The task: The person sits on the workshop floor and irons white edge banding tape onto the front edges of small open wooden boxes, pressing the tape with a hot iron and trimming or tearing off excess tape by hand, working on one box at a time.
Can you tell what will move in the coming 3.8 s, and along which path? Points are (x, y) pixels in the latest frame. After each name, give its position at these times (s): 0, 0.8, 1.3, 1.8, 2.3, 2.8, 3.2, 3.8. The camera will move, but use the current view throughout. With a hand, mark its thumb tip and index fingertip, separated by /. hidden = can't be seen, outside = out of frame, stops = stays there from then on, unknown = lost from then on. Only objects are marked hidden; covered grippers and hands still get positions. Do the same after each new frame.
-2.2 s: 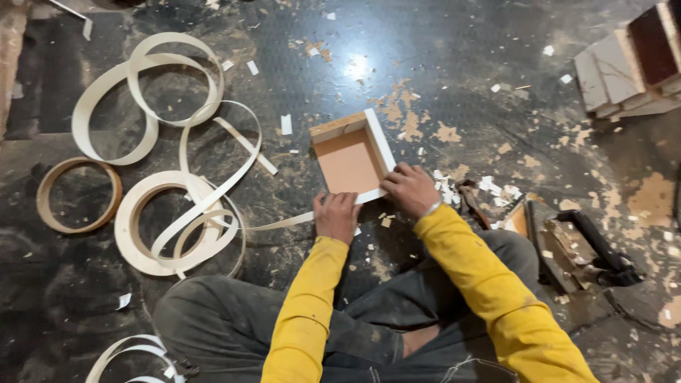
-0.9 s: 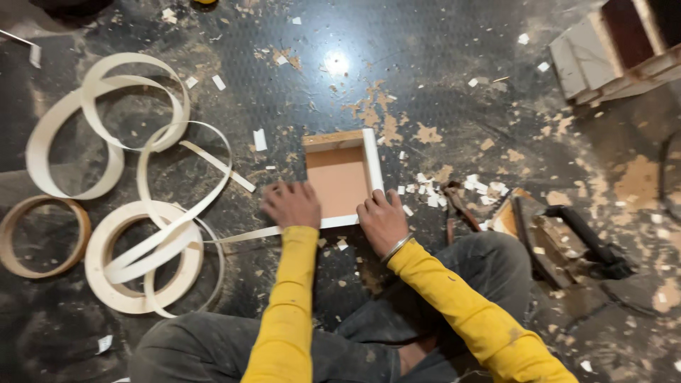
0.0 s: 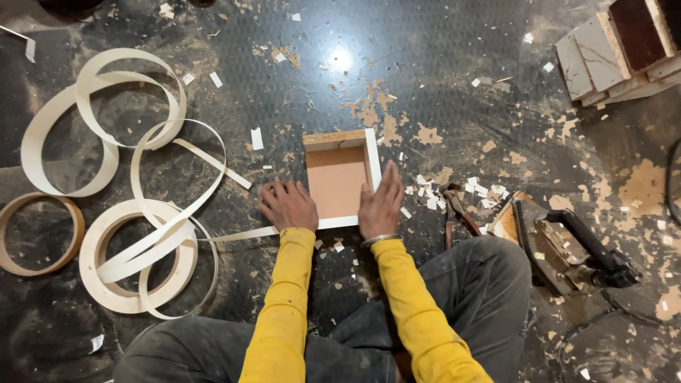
small open wooden box: (340, 178) (345, 175) (347, 163) stops
long curled white edge banding strip: (183, 216) (183, 216) (181, 217) (183, 222) (184, 219) (181, 219) (188, 204) (171, 204)
left hand: (299, 184)/(292, 186) (309, 176)/(301, 180) (324, 176)/(315, 181) (319, 182)/(325, 184) (312, 183)/(319, 187) (313, 216)/(305, 215) (330, 211)/(320, 219) (303, 213)/(296, 210)
right hand: (366, 183)/(392, 161) (407, 172)/(415, 155) (351, 189)/(364, 159) (335, 196)/(338, 168) (336, 197)/(340, 170) (332, 193)/(336, 167) (331, 191)/(333, 165) (326, 192)/(333, 164)

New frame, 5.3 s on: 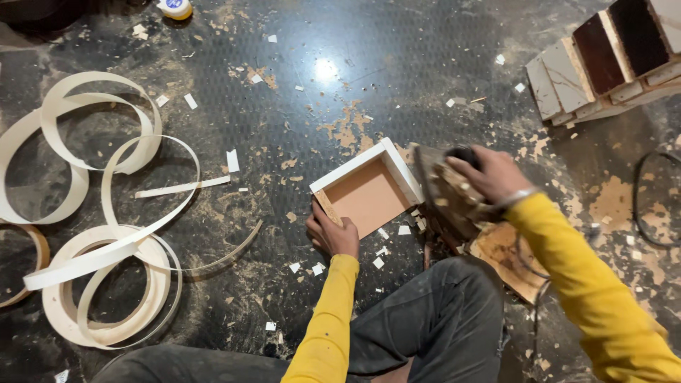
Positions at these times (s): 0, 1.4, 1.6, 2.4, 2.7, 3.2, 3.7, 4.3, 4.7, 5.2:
small open wooden box: (366, 190) (365, 188) (365, 190) (364, 188) (363, 188) (358, 186) (356, 185) (362, 180) (359, 183) (324, 217)
electric iron with black handle: (460, 191) (409, 169) (390, 152) (395, 157) (397, 162) (404, 178) (409, 189) (509, 227) (510, 250) (525, 255)
left hand: (344, 219)/(313, 201) (350, 213)/(316, 190) (350, 211)/(315, 188) (350, 208)/(315, 187) (349, 207)/(314, 186) (345, 204)/(310, 183) (340, 204)/(305, 182) (337, 202)/(307, 180) (331, 201)/(307, 174) (297, 232)/(271, 203)
right hand: (454, 163)/(456, 158) (397, 129)/(420, 128) (378, 110)/(401, 107) (383, 115)/(405, 109) (386, 118)/(409, 114) (388, 132)/(410, 129) (393, 150)/(415, 143) (498, 188)/(509, 184) (494, 198)/(519, 193) (333, 176)/(363, 149)

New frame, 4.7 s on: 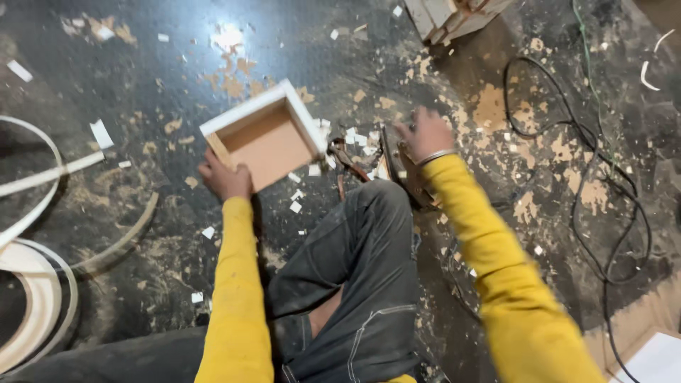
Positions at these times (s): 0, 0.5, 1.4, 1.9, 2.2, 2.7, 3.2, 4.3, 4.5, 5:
small open wooden box: (265, 137) (236, 178) (227, 196) (231, 198) (226, 198) (233, 199) (230, 183) (219, 182) (229, 180) (226, 179)
left hand: (240, 161)/(205, 137) (211, 201)/(172, 177) (259, 103)/(260, 120) (252, 92)/(257, 113) (262, 94)/(266, 111) (259, 93)/(262, 113) (257, 121)/(246, 111) (227, 187)/(230, 199) (216, 181)/(219, 192) (223, 192)/(225, 201)
right hand: (392, 123)/(414, 114) (231, 132)/(259, 98) (288, 161)/(292, 133) (276, 211)/(310, 173) (278, 146)/(291, 112) (289, 178)/(293, 178) (314, 216)/(323, 187) (246, 152)/(269, 150) (296, 142)/(284, 152) (285, 188)/(283, 188)

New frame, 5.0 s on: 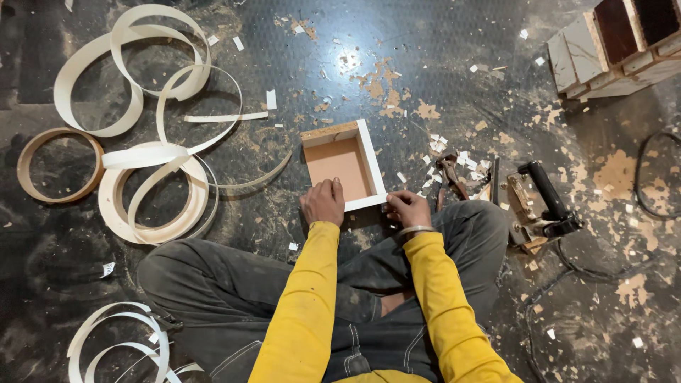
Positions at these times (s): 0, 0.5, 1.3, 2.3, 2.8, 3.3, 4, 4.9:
small open wooden box: (342, 167) (341, 167) (340, 167) (327, 157) (377, 158) (355, 162) (334, 156) (337, 157)
long curled white edge banding strip: (185, 152) (185, 152) (185, 152) (185, 152) (185, 152) (196, 170) (218, 164) (220, 168)
left hand: (336, 177)/(333, 186) (338, 179)/(335, 188) (335, 180)/(333, 188) (277, 154)/(257, 154) (300, 132)/(293, 119) (323, 180)/(324, 173) (351, 188)/(350, 183) (345, 195)/(350, 183)
right hand: (386, 191)/(383, 191) (388, 190)/(390, 192) (384, 192)/(389, 195) (366, 185)/(365, 176) (395, 209)/(396, 181) (370, 199)/(365, 190) (347, 202)/(350, 186) (363, 191)/(363, 181)

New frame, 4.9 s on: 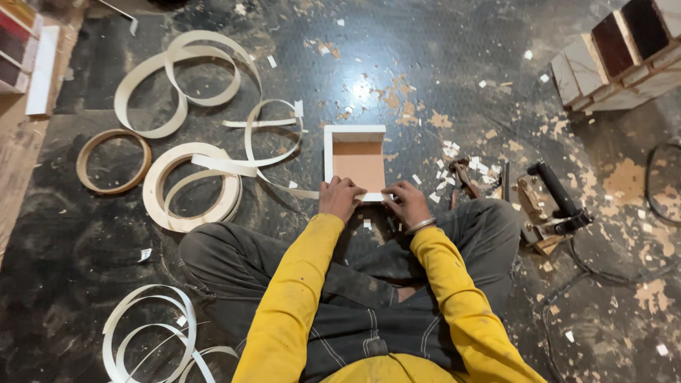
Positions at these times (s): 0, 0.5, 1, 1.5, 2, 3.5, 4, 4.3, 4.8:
small open wooden box: (355, 164) (355, 165) (354, 164) (354, 164) (355, 165) (367, 163) (364, 149) stops
electric iron with black handle: (544, 203) (544, 203) (544, 203) (544, 203) (544, 203) (475, 185) (457, 178) (451, 176) (438, 178)
long curled white edge banding strip: (253, 165) (256, 166) (255, 165) (256, 166) (256, 165) (275, 173) stops
left hand: (362, 201)/(367, 189) (371, 204)/(372, 196) (368, 203)/(365, 197) (358, 215)/(361, 196) (357, 214)/(362, 197) (390, 205)/(388, 193) (394, 186)/(390, 176) (396, 182)/(391, 173) (384, 188)/(376, 183)
right hand: (379, 196)/(379, 186) (386, 199)/(386, 188) (381, 204)/(380, 193) (379, 201)/(380, 192) (379, 204)/(382, 185) (459, 192)/(477, 179) (441, 183)/(456, 168) (435, 174)/(452, 164) (419, 171)/(441, 165)

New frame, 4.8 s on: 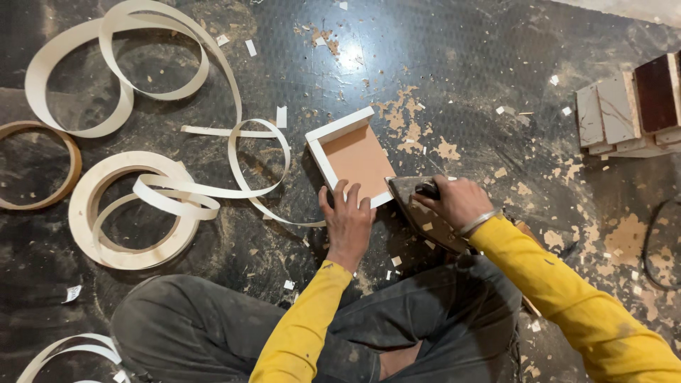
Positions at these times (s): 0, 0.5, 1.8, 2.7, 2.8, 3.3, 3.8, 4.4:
electric iron with black handle: (434, 210) (427, 209) (403, 210) (397, 216) (397, 216) (393, 213) (382, 212) (396, 215)
long curled white edge banding strip: (249, 195) (250, 192) (258, 189) (258, 190) (258, 190) (258, 192) (256, 194) (262, 189)
left hand: (373, 211)/(365, 205) (365, 210)/(358, 204) (350, 204)/(344, 205) (353, 209)/(356, 204) (352, 208)/(355, 204) (351, 210)/(354, 206) (350, 212)/(352, 211) (350, 207)/(349, 209)
right hand: (415, 198)/(439, 192) (408, 193)/(428, 185) (382, 195)/(406, 184) (378, 205)/(403, 196) (378, 205)/(402, 195) (377, 204)/(400, 194) (364, 205)/(384, 196) (376, 206)/(396, 197)

